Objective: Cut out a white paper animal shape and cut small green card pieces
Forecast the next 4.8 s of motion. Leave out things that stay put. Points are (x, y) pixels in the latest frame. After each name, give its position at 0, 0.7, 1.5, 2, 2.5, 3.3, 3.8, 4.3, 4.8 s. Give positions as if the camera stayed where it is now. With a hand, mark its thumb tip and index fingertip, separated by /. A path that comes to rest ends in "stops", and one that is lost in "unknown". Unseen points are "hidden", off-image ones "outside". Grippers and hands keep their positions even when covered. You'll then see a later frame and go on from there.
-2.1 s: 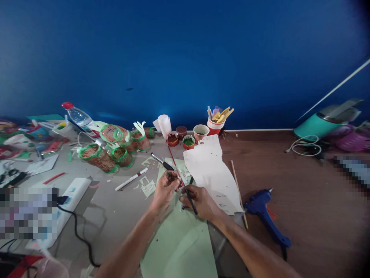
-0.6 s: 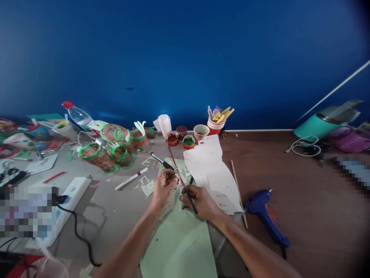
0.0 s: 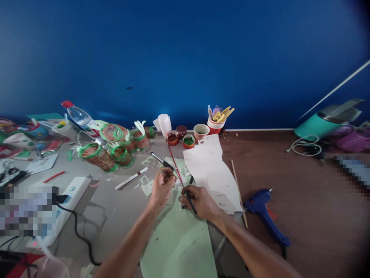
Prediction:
black-handled scissors: (189, 199) (188, 200) (190, 195) (190, 197) (190, 197) (189, 198) (187, 200) (181, 216) (172, 215)
left hand: (176, 176)/(171, 173) (175, 177)/(169, 172) (168, 170)/(162, 167) (144, 183)/(146, 178) (142, 185)/(148, 185) (147, 183)/(150, 184) (187, 200)/(189, 191) (176, 216)/(178, 213) (168, 212)/(169, 209)
right hand: (180, 198)/(183, 198) (180, 198)/(182, 198) (181, 194)/(183, 192) (182, 194)/(183, 193) (182, 194)/(183, 193) (181, 197)/(182, 192) (183, 205)/(180, 187) (181, 238)/(170, 210) (182, 233)/(167, 217)

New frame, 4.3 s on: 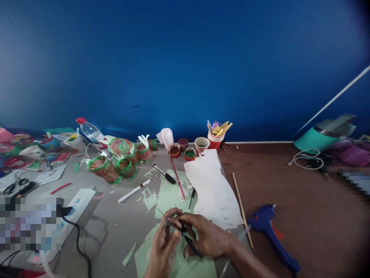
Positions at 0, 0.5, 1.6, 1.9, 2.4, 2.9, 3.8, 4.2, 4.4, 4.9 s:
black-handled scissors: (183, 232) (174, 230) (176, 216) stops
clear pen with black grip: (191, 199) (191, 199) hidden hidden hidden (201, 215) (166, 176) (173, 179) (174, 180) (172, 183)
left hand: (178, 231)/(180, 229) (170, 227)/(171, 224) (169, 219)/(175, 207) (152, 224)/(157, 212) (154, 203)/(154, 200) (152, 199)/(154, 199) (154, 202)/(156, 204) (153, 202)/(156, 203) (148, 204)/(152, 204) (176, 237)/(175, 213)
right hand: (183, 256)/(172, 225) (184, 251)/(169, 232) (196, 209)/(188, 209) (192, 209)/(187, 211) (189, 216)/(184, 221) (204, 213)/(203, 213) (171, 172)/(175, 172) (175, 179)/(171, 180) (177, 180)/(172, 182) (172, 185)/(167, 184)

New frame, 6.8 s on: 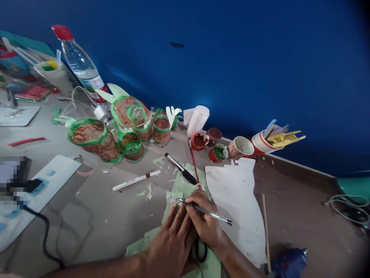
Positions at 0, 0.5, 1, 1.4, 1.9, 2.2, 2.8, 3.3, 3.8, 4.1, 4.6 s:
clear pen with black grip: (205, 212) (204, 215) (201, 214) (206, 216) (207, 216) (219, 218) (216, 217) (213, 212) (212, 211) (212, 210) (213, 208)
small green card piece: hidden hidden hidden hidden hidden hidden hidden hidden (171, 170) (173, 170) (182, 206)
left hand: (198, 260)/(201, 218) (199, 265)/(201, 221) (198, 267)/(201, 223) (199, 265)/(202, 222) (196, 259)/(200, 219) (196, 243)/(198, 221) (167, 171)/(173, 167) (170, 172)/(173, 169) (165, 171)/(168, 171) (166, 172)/(171, 169) (173, 202)/(173, 208)
right hand: (190, 205)/(186, 205) (186, 208)/(182, 207) (186, 206)/(181, 207) (190, 206)/(184, 202) (194, 204)/(187, 194) (204, 200)/(201, 189) (207, 200)/(202, 189) (206, 197)/(200, 187) stops

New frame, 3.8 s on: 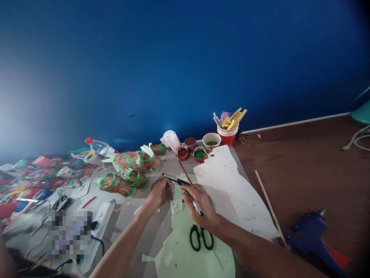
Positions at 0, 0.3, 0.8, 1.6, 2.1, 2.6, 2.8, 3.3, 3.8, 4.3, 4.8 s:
small green card piece: (169, 185) (171, 185) (173, 207) (179, 214) stops
left hand: (168, 188)/(169, 187) (168, 188)/(171, 185) (170, 208)/(172, 212) (173, 224)/(181, 223) (219, 270)/(216, 240) (217, 253)/(219, 236) (218, 257)/(221, 239) (218, 254)/(220, 238) (218, 256)/(220, 237) (218, 256)/(219, 237) (219, 259)/(219, 236)
right hand: (185, 194)/(179, 189) (185, 194)/(180, 190) (186, 192)/(180, 188) (185, 197)/(179, 192) (185, 201)/(184, 206) (186, 206)/(186, 212) (184, 206)/(185, 212) stops

